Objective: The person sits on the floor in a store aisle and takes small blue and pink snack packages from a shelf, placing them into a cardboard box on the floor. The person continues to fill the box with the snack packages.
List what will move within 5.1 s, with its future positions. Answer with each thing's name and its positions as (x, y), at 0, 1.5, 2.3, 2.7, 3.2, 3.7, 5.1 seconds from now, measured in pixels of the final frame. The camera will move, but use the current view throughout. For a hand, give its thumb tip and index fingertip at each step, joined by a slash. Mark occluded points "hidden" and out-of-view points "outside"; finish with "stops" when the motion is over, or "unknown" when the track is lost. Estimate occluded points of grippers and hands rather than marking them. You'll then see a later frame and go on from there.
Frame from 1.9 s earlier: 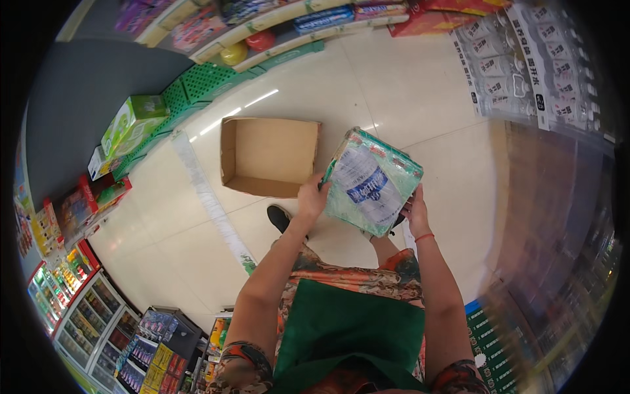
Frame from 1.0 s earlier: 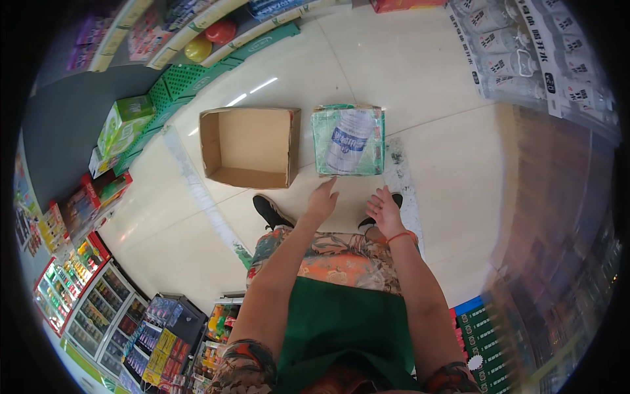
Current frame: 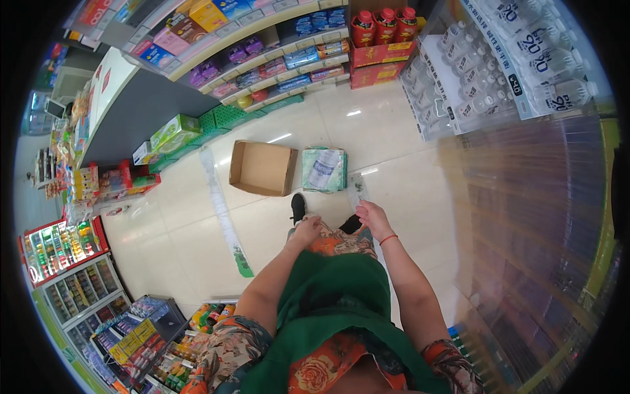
left hand: (321, 226)/(319, 216) (257, 190)/(256, 183) (246, 229)/(250, 233) (272, 221)/(279, 234) (266, 216)/(276, 212) (316, 194)/(320, 194) (331, 183)/(332, 186)
right hand: (364, 201)/(360, 202) (300, 150)/(305, 153) (269, 121)/(276, 124) (326, 125)/(331, 126) (399, 147)/(406, 149) (385, 151)/(390, 148) (356, 165)/(361, 166)

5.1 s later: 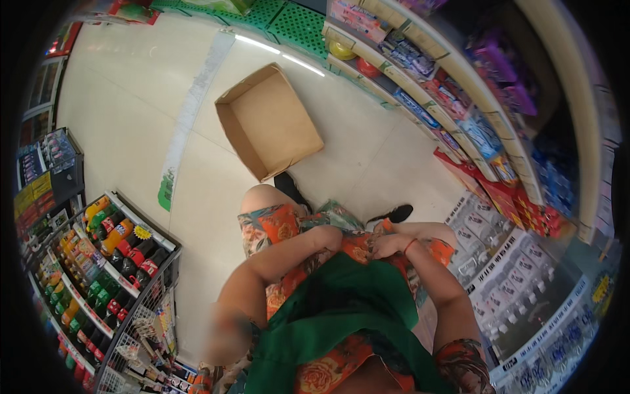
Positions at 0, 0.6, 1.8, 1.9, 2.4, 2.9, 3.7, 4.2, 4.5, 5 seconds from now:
open cardboard box: (269, 121) (274, 123) (386, 154) (385, 155) stops
left hand: (334, 250)/(330, 248) (227, 132)/(211, 135) (341, 145)/(344, 125) (338, 144)/(343, 124) (376, 136)/(379, 124) (377, 152)/(379, 142) (402, 136)/(410, 123) (398, 100)/(403, 94) (394, 92)/(399, 87) (399, 95)/(403, 85)
right hand: (372, 259)/(373, 258) (318, 143)/(327, 141) (387, 154)/(389, 152) (386, 153)/(388, 150) (385, 133)/(385, 130) (386, 147)/(387, 145) (419, 150)/(421, 142) (431, 128)/(435, 123) (428, 121)/(433, 116) (427, 119)/(432, 114)

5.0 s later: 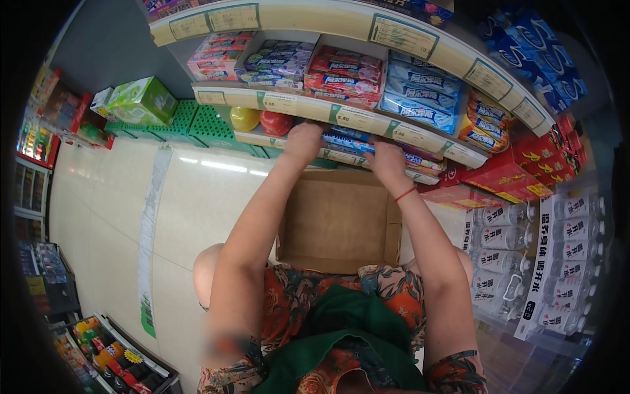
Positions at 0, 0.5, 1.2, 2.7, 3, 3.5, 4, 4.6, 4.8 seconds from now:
blue candy roll: hidden (350, 138) (336, 198) (327, 200) stops
blue candy roll: hidden hidden hidden hidden hidden hidden hidden (356, 157) (344, 179)
left hand: (323, 143)/(323, 130) (323, 138)/(320, 122) (314, 195)/(313, 187) (335, 176)/(331, 167) (341, 156)/(342, 147) (326, 138)/(332, 125) (326, 129)/(332, 110) (327, 153)/(327, 142) (319, 174)/(316, 164)
right hand: (368, 153)/(372, 143) (371, 149)/(377, 137) (355, 200)/(360, 193) (347, 182)/(347, 176) (361, 159)/(359, 153) (378, 146)/(378, 138) (372, 143)/(377, 131) (377, 157)/(378, 145) (368, 178)/(368, 167)

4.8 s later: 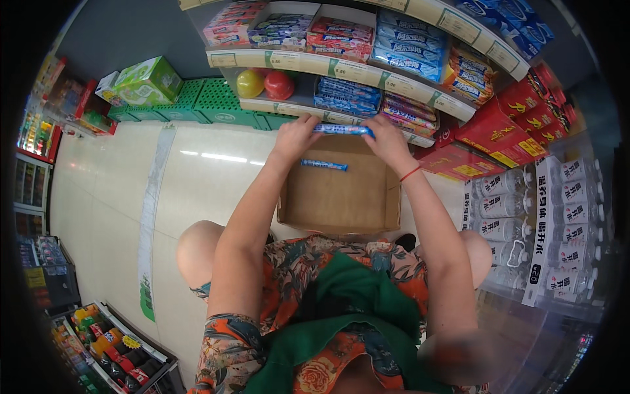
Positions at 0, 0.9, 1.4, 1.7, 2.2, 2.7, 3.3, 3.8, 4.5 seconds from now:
blue candy roll: (343, 129) (334, 168) (331, 172) stops
left hand: (319, 134)/(316, 125) (309, 168)/(312, 161) (311, 173)/(313, 164) (315, 176)/(315, 164) (325, 165)/(325, 156) (336, 120)/(341, 112) (328, 110)/(333, 102) (330, 101)/(333, 97) (327, 101)/(333, 88)
right hand: (366, 135)/(365, 126) (354, 174)/(351, 167) (348, 179)/(346, 172) (345, 183)/(345, 173) (345, 171)/(346, 162) (363, 122)/(362, 116) (364, 111)/(368, 112) (362, 107)/(367, 101) (366, 104)/(366, 95)

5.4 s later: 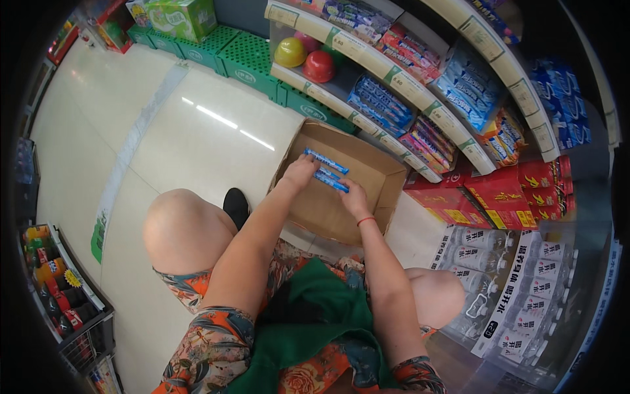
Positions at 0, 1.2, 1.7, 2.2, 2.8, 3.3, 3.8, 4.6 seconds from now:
blue candy roll: hidden hidden hidden hidden hidden (392, 106) (389, 118) (330, 178)
left hand: (310, 171)/(315, 168) (338, 160)/(341, 156) (362, 121)/(372, 114) (356, 115)/(362, 108) (355, 109)/(356, 107) (362, 102)/(372, 93) (356, 113)/(360, 102) (308, 169)/(314, 164)
right hand: (339, 191)/(340, 180) (346, 170)/(346, 162) (392, 133)/(393, 123) (384, 131)/(390, 122) (384, 131)/(390, 123) (384, 124)/(392, 114) (388, 129)/(394, 119) (342, 188)/(345, 179)

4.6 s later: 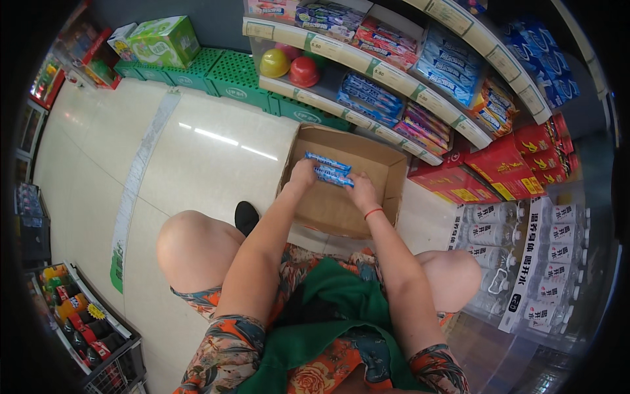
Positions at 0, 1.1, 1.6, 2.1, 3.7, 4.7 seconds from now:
blue candy roll: (334, 177) (331, 187) (262, 170) stops
left hand: (313, 172)/(318, 166) (317, 177)/(320, 162) (346, 226)/(339, 209) (356, 171)/(363, 154) (370, 162)/(376, 145) (359, 158)/(354, 142)
right hand: (348, 186)/(349, 177) (351, 188)/(353, 179) (371, 177)/(375, 164) (375, 160)/(374, 144) (381, 159)/(386, 147) (383, 159)/(395, 150)

